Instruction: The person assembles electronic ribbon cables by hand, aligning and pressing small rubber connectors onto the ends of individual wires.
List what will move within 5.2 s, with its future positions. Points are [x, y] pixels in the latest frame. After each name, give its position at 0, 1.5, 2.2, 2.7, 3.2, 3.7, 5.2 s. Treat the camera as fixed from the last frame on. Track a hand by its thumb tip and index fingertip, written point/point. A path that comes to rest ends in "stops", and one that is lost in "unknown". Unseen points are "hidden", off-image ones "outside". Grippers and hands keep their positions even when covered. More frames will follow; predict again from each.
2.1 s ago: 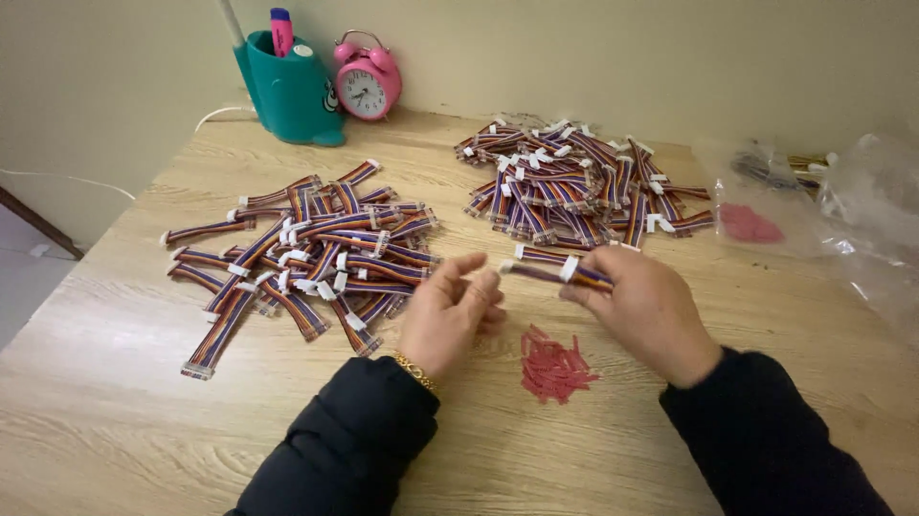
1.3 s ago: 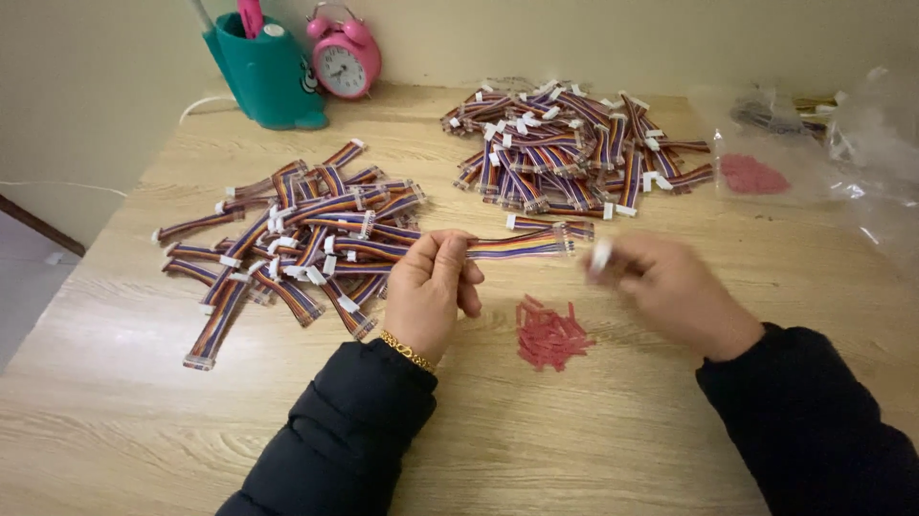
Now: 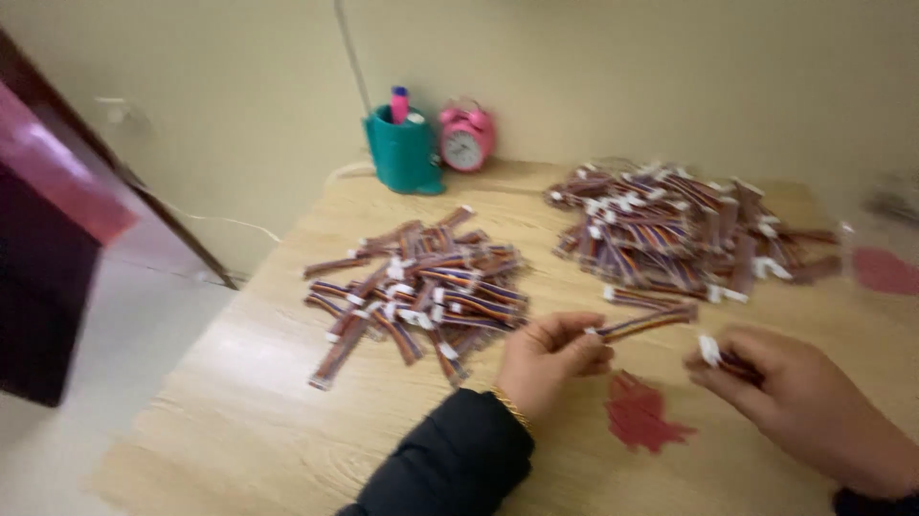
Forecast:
ribbon cable with wide white connector: [732, 363] [703, 397] [698, 411] [697, 407] [707, 395] [703, 381] hidden
multicolored ribbon cable: [642, 321] [654, 373] [655, 377] [678, 381] [661, 383] [655, 373] hidden
left hand: [598, 341]/[600, 323] [633, 371]/[636, 356] [633, 374]/[629, 361] [636, 381]/[632, 362] [635, 380]/[628, 356] [628, 371]/[632, 354] [498, 266]/[492, 234]
right hand: [690, 374]/[715, 385] [709, 389]/[663, 368] [682, 406]/[658, 393] [678, 424]/[657, 349] [654, 402]/[644, 373] [680, 392]/[683, 373] unknown

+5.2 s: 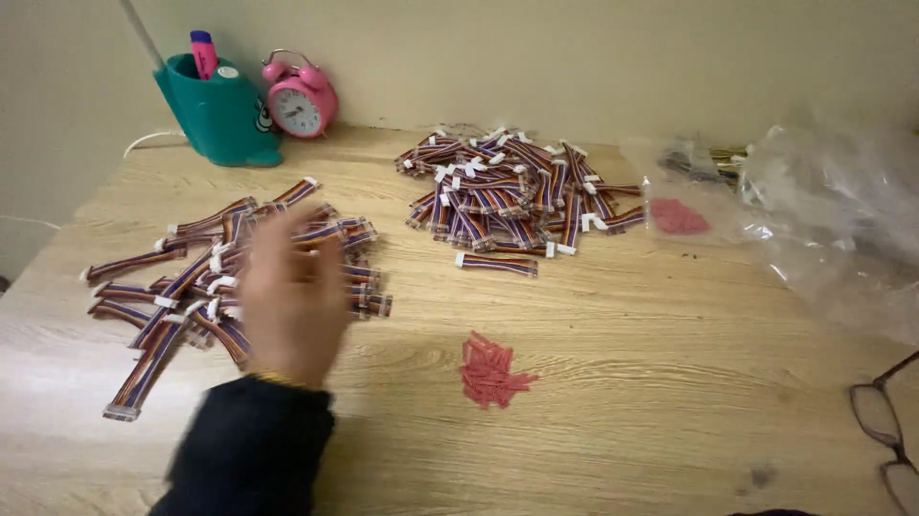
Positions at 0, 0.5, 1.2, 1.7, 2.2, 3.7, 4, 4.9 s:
ribbon cable with wide white connector: hidden hidden [524, 343] [489, 323] [504, 316] [521, 294] [528, 289] [509, 313]
multicolored ribbon cable: [497, 264] [500, 266] [455, 272] [454, 275] [455, 277] [459, 283] [476, 299] [477, 317]
left hand: [328, 248]/[312, 213] [472, 274]/[466, 258] [416, 275]/[420, 270] [422, 278]/[424, 272] [424, 280]/[425, 276] [428, 285]/[431, 279] [451, 294]/[457, 289] [470, 311]/[463, 284]

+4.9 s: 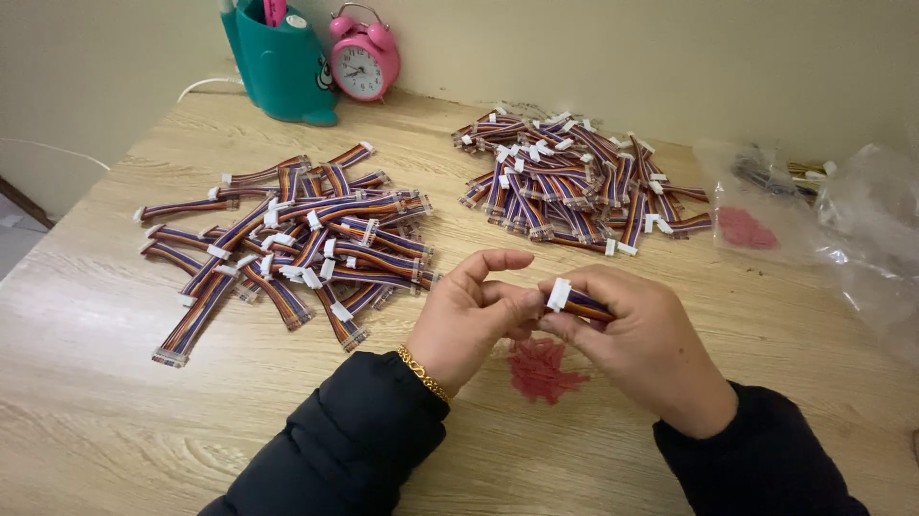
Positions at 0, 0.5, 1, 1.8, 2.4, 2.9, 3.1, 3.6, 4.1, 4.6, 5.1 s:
ribbon cable with wide white connector: [582, 302] [586, 299] [578, 301] [576, 309] [582, 300] [560, 310] [564, 314] [603, 257] [560, 227] [649, 329] [634, 317]
multicolored ribbon cable: [544, 302] [546, 303] [543, 297] [537, 304] [539, 299] [538, 309] [542, 313] [398, 208] [382, 215] [366, 222] [366, 222]
left hand: [538, 296]/[529, 267] [528, 291]/[527, 268] [528, 293]/[528, 291] [525, 295]/[542, 295] [520, 291]/[518, 299] [533, 304]/[538, 304] [537, 307]/[543, 304] [368, 192]/[369, 184] [420, 232]/[414, 189] [528, 303]/[528, 294] [510, 283]/[514, 284]
right hand: [541, 322]/[542, 299] [540, 320]/[537, 292] [543, 313]/[542, 293] [535, 321]/[528, 294] [562, 309]/[566, 293] [558, 310]/[577, 319] [560, 310]/[576, 324] [560, 280]/[579, 243] [537, 247]/[553, 223] [613, 332]/[611, 364] [602, 320]/[608, 359]

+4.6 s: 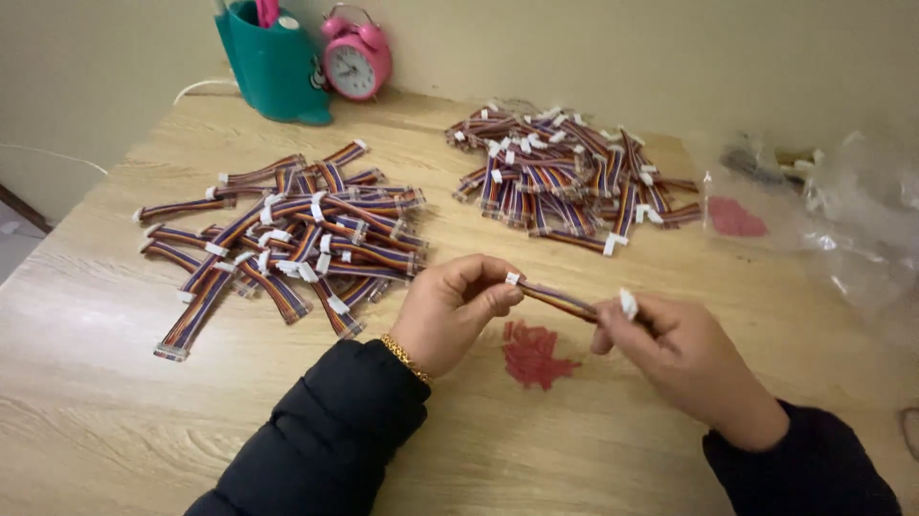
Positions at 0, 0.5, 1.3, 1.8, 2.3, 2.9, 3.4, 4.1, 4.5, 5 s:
ribbon cable with wide white connector: [639, 314] [624, 303] [547, 328] [528, 331] [570, 316] [610, 296] [606, 302] [559, 350] [585, 324] [593, 316]
multicolored ribbon cable: [557, 298] [550, 297] [516, 256] [519, 260] [527, 267] [551, 311] [570, 335] [538, 336] [566, 356] [553, 306]
left hand: [520, 292]/[520, 283] [503, 272]/[507, 274] [469, 251]/[470, 249] [471, 254]/[473, 254] [479, 258]/[479, 259] [534, 300]/[538, 293] [533, 300]/[541, 307] [539, 307]/[545, 315] [539, 305]/[535, 321] [528, 304]/[541, 284]
right hand: [605, 318]/[603, 349] [593, 306]/[600, 345] [546, 335]/[536, 333] [524, 334]/[511, 329] [564, 323]/[541, 315] [572, 301]/[562, 286] [562, 312]/[554, 295] [543, 331]/[549, 325] [545, 333]/[548, 297] [560, 314]/[564, 289]

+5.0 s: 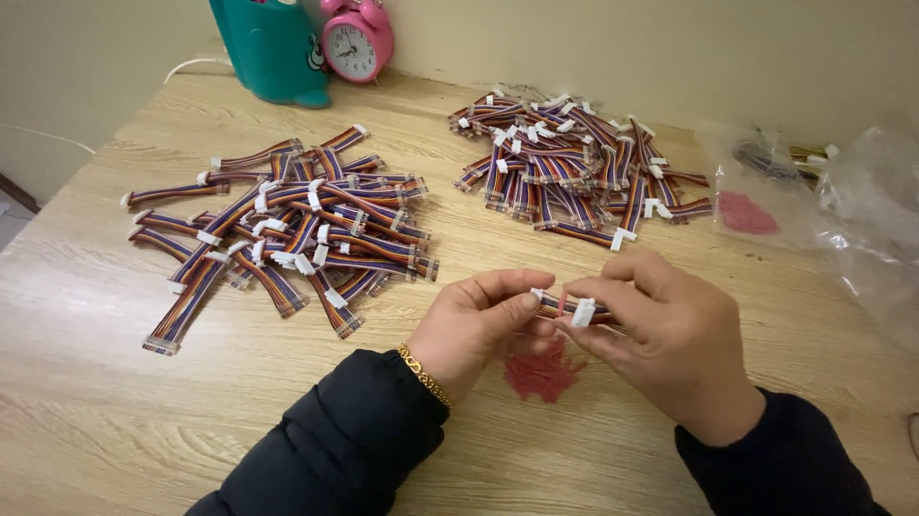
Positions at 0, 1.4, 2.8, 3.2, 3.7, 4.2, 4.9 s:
ribbon cable with wide white connector: [603, 317] [581, 312] [572, 331] [577, 317] [569, 326] [630, 242] [605, 283]
multicolored ribbon cable: [560, 305] [554, 304] [556, 327] [556, 311] [556, 323] hidden hidden
left hand: [533, 302]/[547, 281] [533, 303]/[539, 286] [554, 327]/[562, 317] [543, 311]/[551, 293] [551, 324]/[559, 311] [308, 173]/[272, 140] [581, 307]/[577, 289]
right hand: [568, 314]/[573, 288] [574, 321]/[590, 324] [575, 330]/[590, 344] [577, 315]/[591, 334] [566, 327]/[579, 341] [607, 254]/[616, 240] [579, 289]/[575, 307]

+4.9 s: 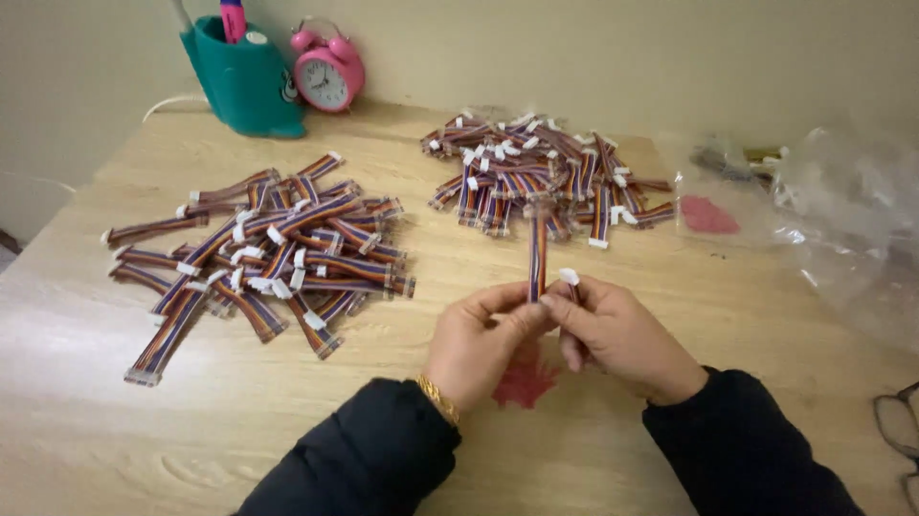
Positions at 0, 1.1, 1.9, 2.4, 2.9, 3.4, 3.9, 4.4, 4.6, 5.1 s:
ribbon cable with wide white connector: [573, 287] [578, 351] [605, 338] [613, 314] [607, 323] [563, 352] [584, 337] [585, 344] [586, 346] [588, 325]
multicolored ribbon cable: [538, 255] [521, 265] [537, 286] [548, 295] [547, 306] [546, 331] [553, 326] [554, 328] [557, 330] [547, 315]
small red rubber band: hidden hidden [553, 336] [559, 329] [554, 320] [549, 322] [543, 325] [547, 327] [548, 328] [526, 314]
left hand: [551, 312]/[547, 295] [474, 277]/[475, 259] [491, 291]/[494, 273] [501, 300]/[506, 282] [512, 308]/[517, 293] [537, 327]/[527, 305] [531, 326]/[522, 289] [536, 329]/[530, 298] [538, 331]/[537, 313] [517, 317]/[518, 299]
right hand: [548, 294]/[547, 312] [552, 373]/[558, 363] [567, 351]/[552, 333] [571, 328]/[562, 333] [566, 330]/[558, 323] [567, 345]/[542, 315] [538, 346]/[543, 317] [545, 349]/[547, 321] [546, 347]/[546, 319] [568, 335]/[584, 341]

